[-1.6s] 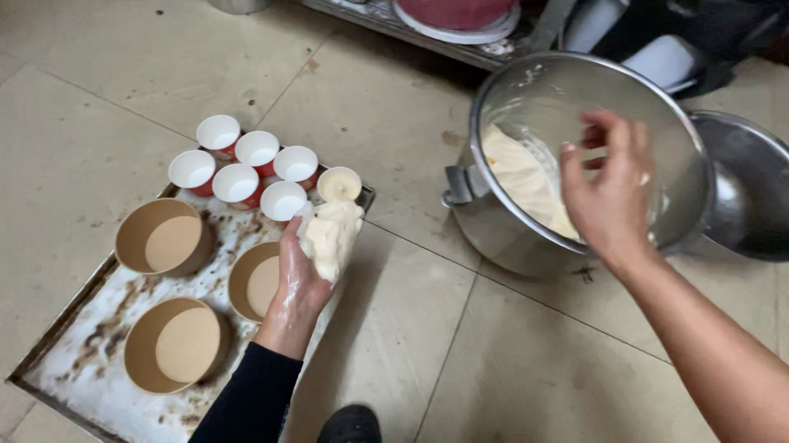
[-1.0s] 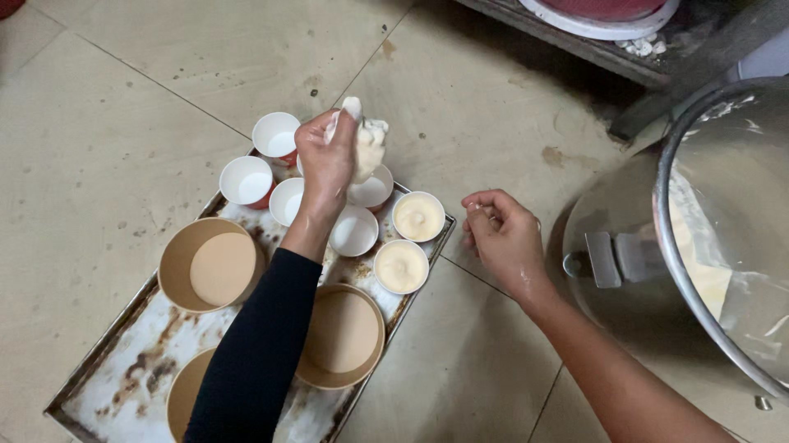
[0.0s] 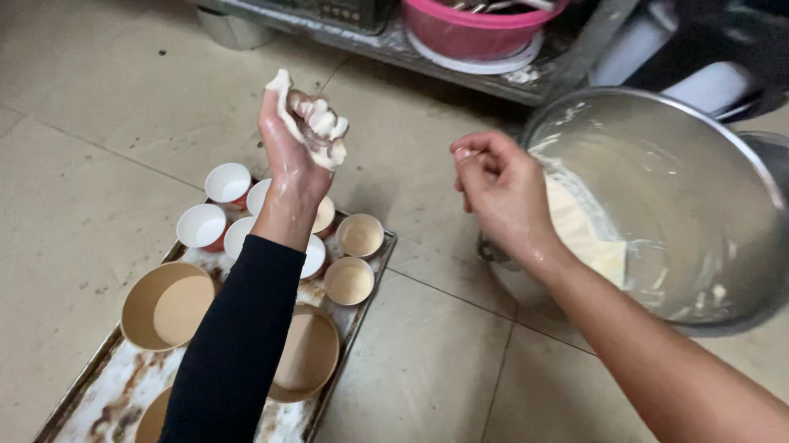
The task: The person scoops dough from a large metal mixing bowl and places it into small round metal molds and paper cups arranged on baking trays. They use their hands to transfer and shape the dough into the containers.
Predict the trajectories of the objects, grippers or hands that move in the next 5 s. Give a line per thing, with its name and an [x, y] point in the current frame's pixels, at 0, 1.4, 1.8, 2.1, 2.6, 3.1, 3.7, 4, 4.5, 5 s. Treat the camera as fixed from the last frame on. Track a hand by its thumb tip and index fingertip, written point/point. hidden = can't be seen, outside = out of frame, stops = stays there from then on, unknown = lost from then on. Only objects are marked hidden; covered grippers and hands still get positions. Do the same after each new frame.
large steel mixing bowl: [647, 212] [487, 275] [472, 273] [447, 273] [452, 272] [468, 249] [607, 191] [621, 198] [600, 225] [600, 225]
left hand: [275, 73]/[294, 119] [554, 242]/[558, 228] [499, 282]/[491, 279] [482, 315]/[477, 314] [475, 273]/[473, 273] [517, 313]/[530, 321] [488, 197]/[541, 199] [433, 195]/[483, 189] [249, 216]/[295, 196] [275, 199]/[289, 213]
right hand: [462, 158]/[457, 155] [601, 235]/[616, 248] [596, 244]/[608, 256] [572, 245]/[589, 258] [573, 249]/[593, 258] [602, 232]/[614, 243] [737, 257]/[748, 250] [732, 271]/[783, 278] [438, 223]/[439, 210] [404, 248]/[402, 249]

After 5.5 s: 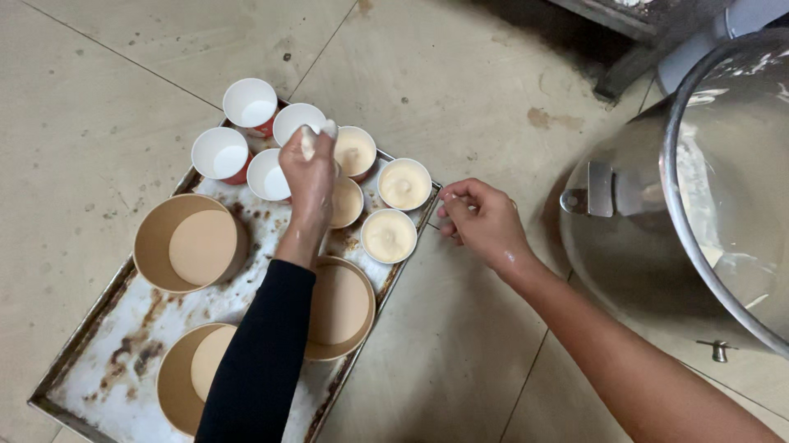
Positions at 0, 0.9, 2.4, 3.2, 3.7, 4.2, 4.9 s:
large steel mixing bowl: [700, 203] [700, 203] [602, 235] [626, 229] [631, 232] [736, 159] outside
left hand: [332, 129]/[331, 145] outside [554, 209]/[550, 196] [564, 268]/[559, 259] [580, 271]/[580, 279] [719, 260]/[762, 289] [404, 141]/[458, 125]
right hand: [448, 198]/[440, 199] outside outside outside outside outside [756, 177]/[786, 123]

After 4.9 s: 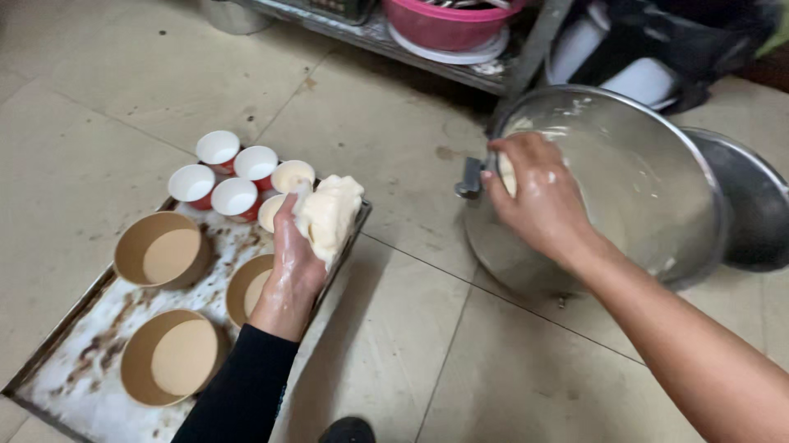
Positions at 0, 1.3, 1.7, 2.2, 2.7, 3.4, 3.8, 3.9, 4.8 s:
large steel mixing bowl: [598, 191] [598, 191] [598, 191] [598, 191] [536, 203] [493, 259] [476, 252] [475, 253] [453, 259]
left hand: [296, 189]/[334, 177] [265, 118]/[267, 126] [212, 59]/[227, 83] [595, 55]/[576, 87] [552, 158]/[538, 170] [513, 270]/[511, 266] [492, 267]/[487, 266] [482, 296]/[478, 295] [488, 304]/[492, 308]
right hand: [490, 181]/[499, 150] [357, 169]/[351, 172] [380, 141]/[375, 142] [683, 220]/[760, 214] [655, 207]/[663, 210] [575, 205]/[574, 201] [558, 205]/[557, 201] [554, 203]/[553, 200] [528, 213]/[530, 210]

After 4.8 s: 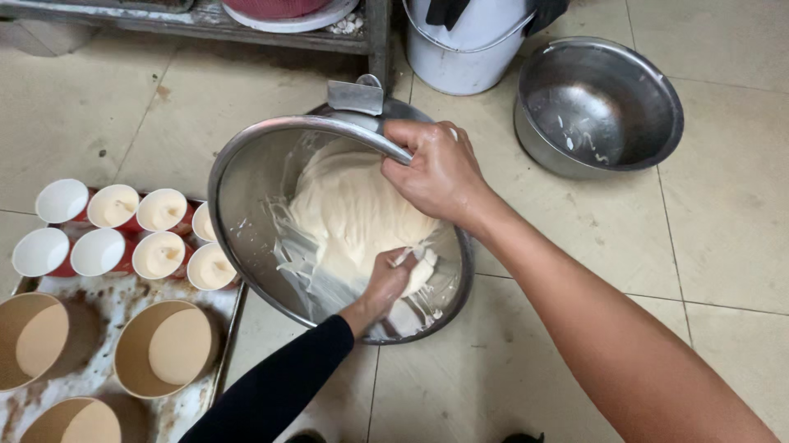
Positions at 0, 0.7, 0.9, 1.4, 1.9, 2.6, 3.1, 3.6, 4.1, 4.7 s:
large steel mixing bowl: [341, 225] [449, 126] [457, 124] [478, 158] [478, 158] [478, 158] [478, 158] [482, 138] [439, 168] [398, 183]
flat plastic dough scraper: [494, 199] [494, 199] [494, 199] [494, 199] [494, 199] [494, 199] [494, 199] [494, 199] [460, 152] [428, 109]
left hand: [419, 254]/[426, 256] [314, 138]/[363, 132] [268, 123]/[318, 110] [121, 233]/[160, 208] [61, 169]/[91, 181] [84, 174]/[93, 182] outside/[75, 41] [503, 15]/[490, 37] [411, 145]/[394, 142] [426, 142]/[434, 118]
right hand: [393, 157]/[396, 153] [552, 135]/[552, 122] [556, 143]/[562, 144] [270, 140]/[276, 125] [251, 182]/[250, 185] [227, 177]/[225, 178] [313, 79]/[322, 73] [577, 156]/[597, 148] [518, 112]/[533, 111] [473, 96]/[487, 95]

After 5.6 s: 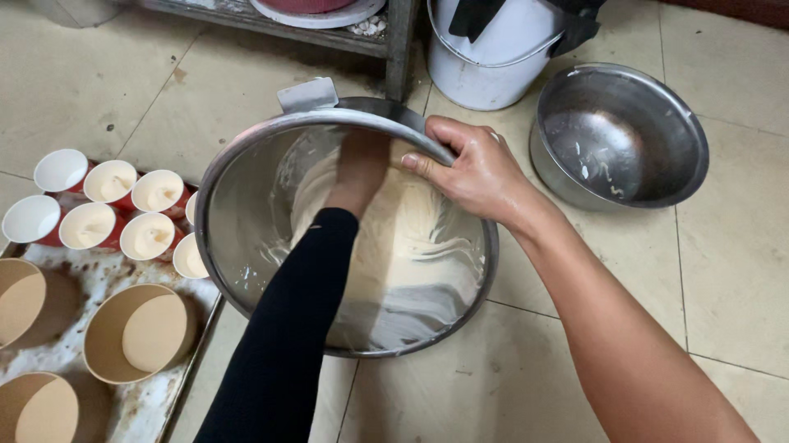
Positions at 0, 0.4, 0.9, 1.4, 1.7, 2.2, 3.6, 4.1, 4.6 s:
large steel mixing bowl: [346, 230] [341, 221] [306, 222] [328, 227] [386, 174] [398, 169] [455, 173] [434, 160] [417, 193]
flat plastic dough scraper: [370, 145] [355, 187] [287, 228] [417, 253] [421, 216] [275, 148] [38, 263] [428, 101] [428, 154]
left hand: [386, 137]/[385, 135] [336, 202]/[352, 192] [282, 227]/[284, 224] [399, 255]/[405, 237] [406, 224]/[419, 203] [269, 157]/[285, 124] [40, 291]/[25, 278] [378, 115]/[399, 76] [401, 152]/[430, 136]
right hand: [405, 162]/[436, 162] [406, 152]/[430, 158] [366, 168]/[384, 171] [388, 155]/[425, 175] [477, 105]/[489, 123] [468, 127]/[507, 81] [284, 159]/[291, 151] [537, 151]/[583, 145] [503, 127]/[521, 134]

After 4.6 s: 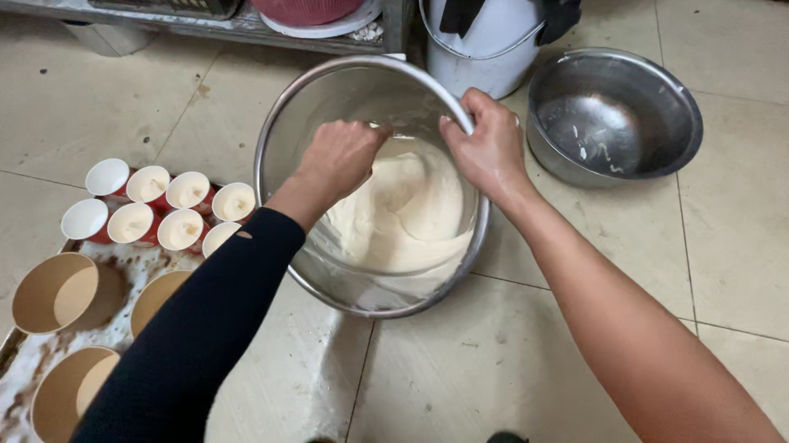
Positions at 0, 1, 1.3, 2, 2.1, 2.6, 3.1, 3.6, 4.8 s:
large steel mixing bowl: [372, 186] [327, 224] [318, 222] [373, 146] [389, 142] [429, 122] [429, 122] [429, 122] [354, 187]
flat plastic dough scraper: [386, 150] [332, 211] [363, 245] [347, 176] [306, 160] [130, 235] [134, 288] [144, 308] [327, 157]
left hand: [361, 150]/[388, 134] [325, 220]/[332, 202] [352, 247]/[356, 237] [322, 197]/[343, 165] [285, 180]/[307, 145] [120, 261]/[119, 230] [106, 316]/[95, 296] [121, 330]/[116, 314] [296, 168]/[307, 150]
right hand: [447, 120]/[465, 126] [368, 161]/[392, 163] [360, 160]/[384, 162] [467, 125]/[466, 111] [486, 134]/[486, 117] [387, 104]/[401, 55] [240, 210]/[239, 199] [229, 209]/[230, 197] [425, 130]/[448, 141]

